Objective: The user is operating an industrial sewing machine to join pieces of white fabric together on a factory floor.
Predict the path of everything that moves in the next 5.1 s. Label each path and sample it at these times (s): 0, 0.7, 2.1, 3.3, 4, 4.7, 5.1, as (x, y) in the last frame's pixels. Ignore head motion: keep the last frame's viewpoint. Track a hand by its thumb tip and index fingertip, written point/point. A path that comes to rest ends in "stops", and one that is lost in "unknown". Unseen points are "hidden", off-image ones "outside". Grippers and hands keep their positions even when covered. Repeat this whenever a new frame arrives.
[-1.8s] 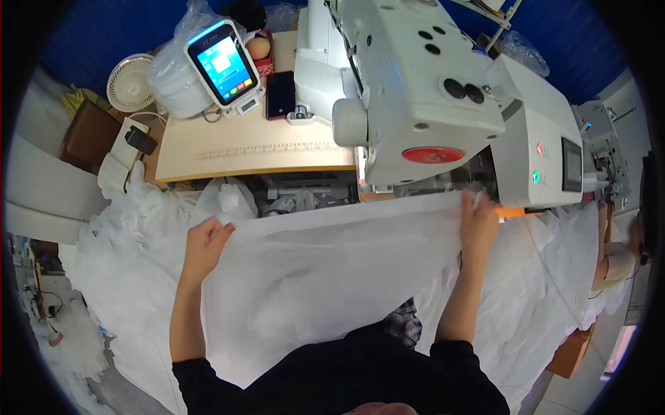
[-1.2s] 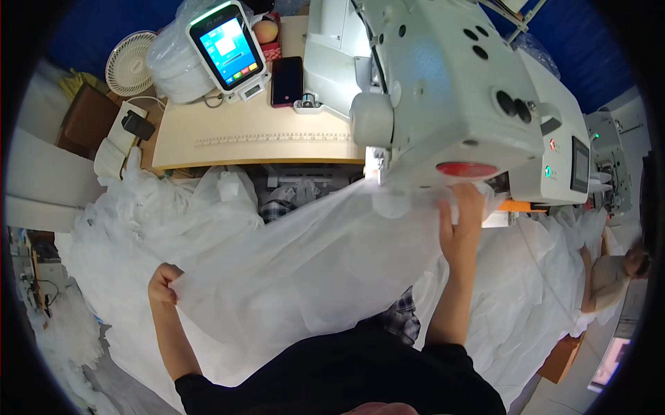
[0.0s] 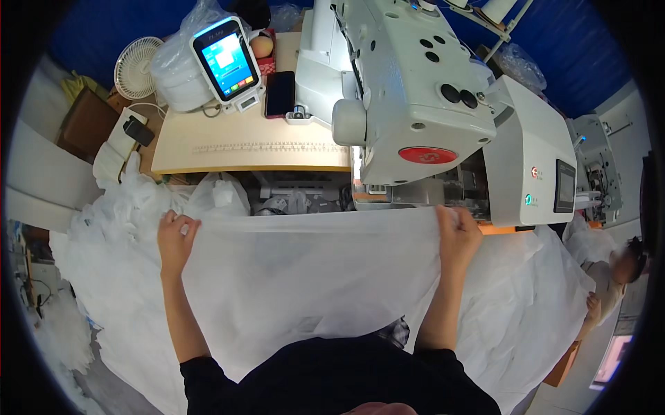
sheer white fabric piece: (312, 272) (318, 267) (311, 268) (351, 251) (382, 288) (300, 282) (300, 282)
sheer white fabric piece: hidden hidden hidden (208, 239) (196, 253) (199, 276) (211, 324)
left hand: (193, 225)/(190, 228) (213, 249)/(210, 250) (197, 217)/(195, 220) (188, 211)/(186, 217) (212, 175)/(210, 190) (161, 284)/(160, 284) (271, 314)/(267, 300)
right hand: (445, 208)/(450, 210) (465, 185)/(471, 185) (448, 204)/(452, 211) (482, 222)/(472, 216) (461, 329)/(464, 330) (242, 221)/(238, 207) (252, 282)/(243, 273)

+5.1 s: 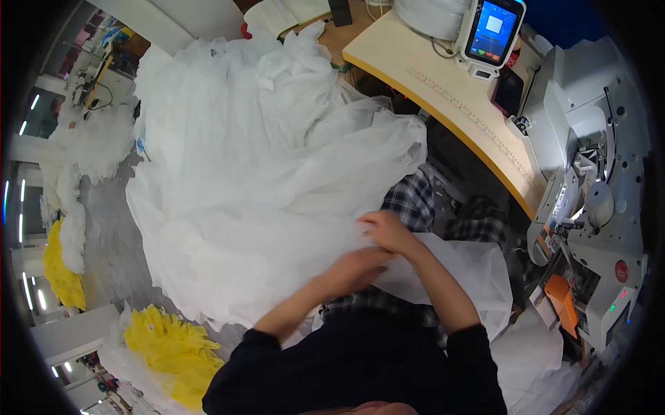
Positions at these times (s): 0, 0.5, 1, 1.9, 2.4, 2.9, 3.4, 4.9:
sheer white fabric piece: (301, 239) (416, 275) (443, 273) (466, 254) (449, 255) (433, 247) (460, 267) (447, 243)
left hand: (380, 272)/(391, 258) (407, 217)/(411, 214) (424, 204)/(416, 206) (449, 156)/(448, 156) (317, 206)/(316, 203) (289, 127)/(289, 127) (367, 127)/(355, 132) (317, 109)/(313, 112)
right hand: (373, 226)/(369, 212) (510, 314)/(512, 311) (499, 281)/(496, 270) (547, 251)/(543, 259) (550, 260)/(546, 264) (542, 253)/(554, 252) (556, 298)/(552, 296) (542, 256)/(552, 256)

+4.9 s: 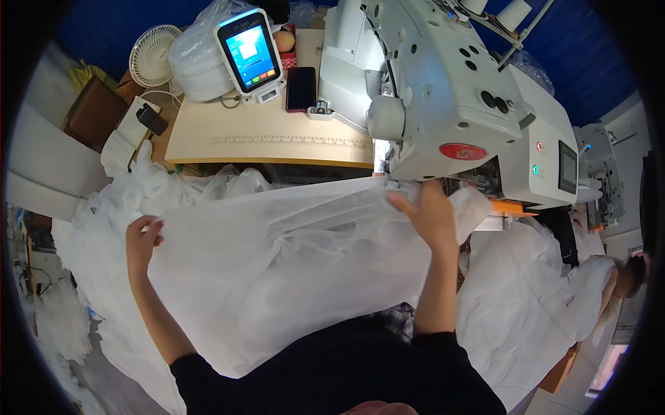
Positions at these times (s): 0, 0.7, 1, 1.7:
sheer white fabric piece: (296, 259) (328, 257) (346, 257) (319, 270)
left hand: (160, 225)/(160, 228) (206, 206)/(201, 216) (237, 200)/(229, 211) (199, 278)/(199, 281)
right hand: (409, 199)/(425, 188) (448, 195)/(454, 202) (481, 196)/(484, 204) (457, 200)/(464, 192)

